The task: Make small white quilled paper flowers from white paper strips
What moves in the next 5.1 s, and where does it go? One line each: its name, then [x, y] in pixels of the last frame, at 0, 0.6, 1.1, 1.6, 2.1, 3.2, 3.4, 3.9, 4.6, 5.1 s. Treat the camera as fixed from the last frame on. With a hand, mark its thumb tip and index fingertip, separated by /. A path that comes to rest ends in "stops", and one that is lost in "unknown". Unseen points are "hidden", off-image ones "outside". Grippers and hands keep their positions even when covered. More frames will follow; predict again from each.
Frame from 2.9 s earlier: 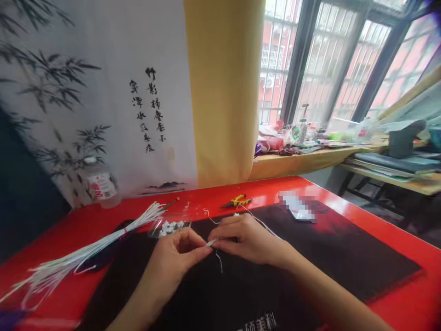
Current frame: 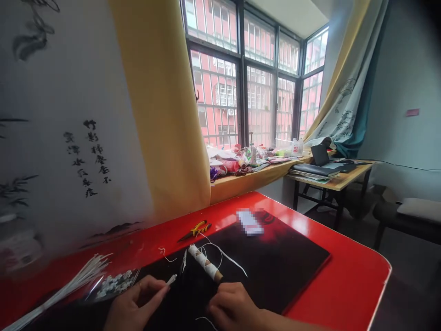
small white folded paper-strip flower: [171, 280] [195, 257] [221, 285] [217, 295] [217, 300] [202, 275] [197, 274] [217, 302] [205, 280] [220, 302]
left hand: [168, 284]/[163, 290] [196, 260]/[192, 265] [223, 284]/[216, 289] [220, 302]/[213, 298] [220, 309]/[213, 303] [199, 287]/[192, 287] [195, 278]/[190, 280] [215, 315]/[212, 309] [196, 289]/[202, 286] [210, 315]/[210, 316]
right hand: [210, 311]/[207, 317] [220, 247]/[214, 260] [219, 257]/[213, 273] [206, 261]/[200, 272] [204, 254]/[199, 262] [210, 283]/[207, 290] [217, 296]/[206, 299] [206, 270]/[210, 278] [223, 314]/[215, 318] [212, 271]/[217, 281]

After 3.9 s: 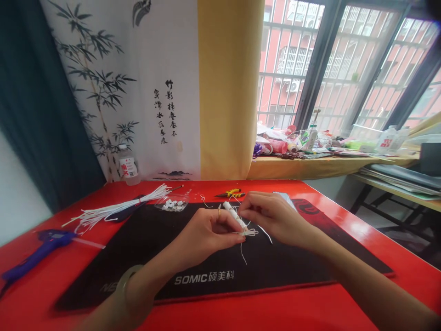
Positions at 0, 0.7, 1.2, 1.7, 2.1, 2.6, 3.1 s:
small white folded paper-strip flower: [249, 234] [241, 218] [252, 235] [250, 263] [247, 231] [251, 239] [246, 229]
left hand: [246, 239]/[245, 236] [233, 220]/[238, 220] [243, 237]/[244, 236] [240, 261]/[244, 265] [242, 234]/[243, 237] [246, 240]/[243, 240] [245, 229]/[241, 230]
right hand: [244, 211]/[245, 218] [252, 244]/[244, 245] [248, 214]/[251, 224] [257, 250]/[254, 258] [248, 241]/[248, 253] [248, 239]/[246, 248] [245, 243]/[240, 251]

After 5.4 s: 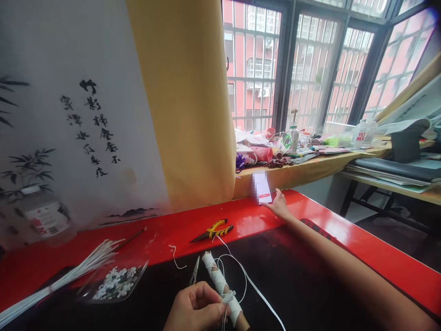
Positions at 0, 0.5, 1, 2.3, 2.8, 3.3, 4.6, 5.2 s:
small white folded paper-strip flower: [228, 298] [228, 291] [227, 285] [225, 283] [224, 289] [225, 287] [220, 274] [217, 276]
smartphone with lit screen: [262, 188] [273, 192] [280, 198] [281, 200] [205, 208] [163, 218] [172, 218] [172, 218]
right hand: [270, 195]/[273, 190] [278, 199]/[282, 196] [281, 195]/[283, 192] [287, 201]/[291, 197] [229, 206]/[230, 200] [179, 213]/[179, 209] [216, 287]/[216, 285] [217, 281]/[215, 291]

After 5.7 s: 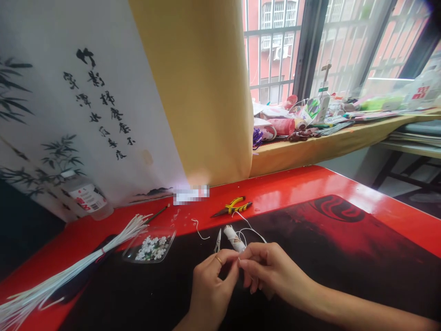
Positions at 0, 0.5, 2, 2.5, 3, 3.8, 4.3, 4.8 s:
small white folded paper-strip flower: [239, 259] [240, 265] [241, 270] [240, 264] [240, 270] stops
left hand: [239, 260]/[245, 261] [242, 259]/[240, 266] [242, 264]/[237, 268] unknown
right hand: [240, 260]/[241, 270] [243, 257]/[250, 270] [242, 266]/[240, 264] [242, 261]/[238, 259] [246, 256]/[244, 258] [245, 254]/[234, 249] [246, 259]/[246, 265] [248, 260]/[244, 263]

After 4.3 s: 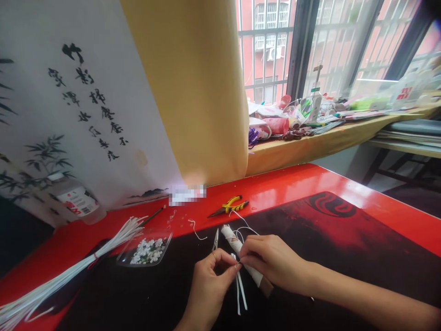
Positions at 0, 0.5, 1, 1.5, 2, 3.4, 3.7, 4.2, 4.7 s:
small white folded paper-strip flower: [238, 270] [239, 270] [241, 274] [237, 272] [238, 275] [235, 253] [236, 254] [244, 265] [236, 263]
left hand: [240, 262]/[239, 268] [239, 263]/[237, 267] [239, 268]/[237, 277] [234, 271]/[237, 286] [233, 274]/[236, 290] [228, 252]/[230, 256] [231, 252]/[231, 257] [243, 264]/[240, 268] [236, 256]/[234, 259]
right hand: [244, 258]/[244, 264] [246, 258]/[242, 261] [245, 266]/[240, 267] [243, 265]/[233, 268] [247, 263]/[235, 265] [247, 252]/[246, 258] [247, 251]/[247, 260] [247, 253]/[242, 260] [247, 256]/[241, 266]

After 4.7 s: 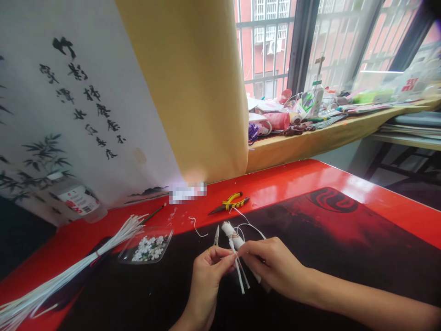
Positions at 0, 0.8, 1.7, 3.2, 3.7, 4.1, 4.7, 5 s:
left hand: [237, 252]/[234, 256] [230, 249]/[231, 256] [229, 246]/[231, 257] [241, 261]/[241, 262] [239, 257]/[234, 259] [239, 263]/[232, 264] [238, 261]/[232, 263] [235, 259]/[229, 266]
right hand: [248, 253]/[241, 262] [248, 250]/[245, 259] [248, 248]/[244, 256] [246, 256]/[245, 262] [251, 261]/[247, 265] [246, 257]/[240, 261] [244, 256]/[238, 259] [242, 257]/[237, 261]

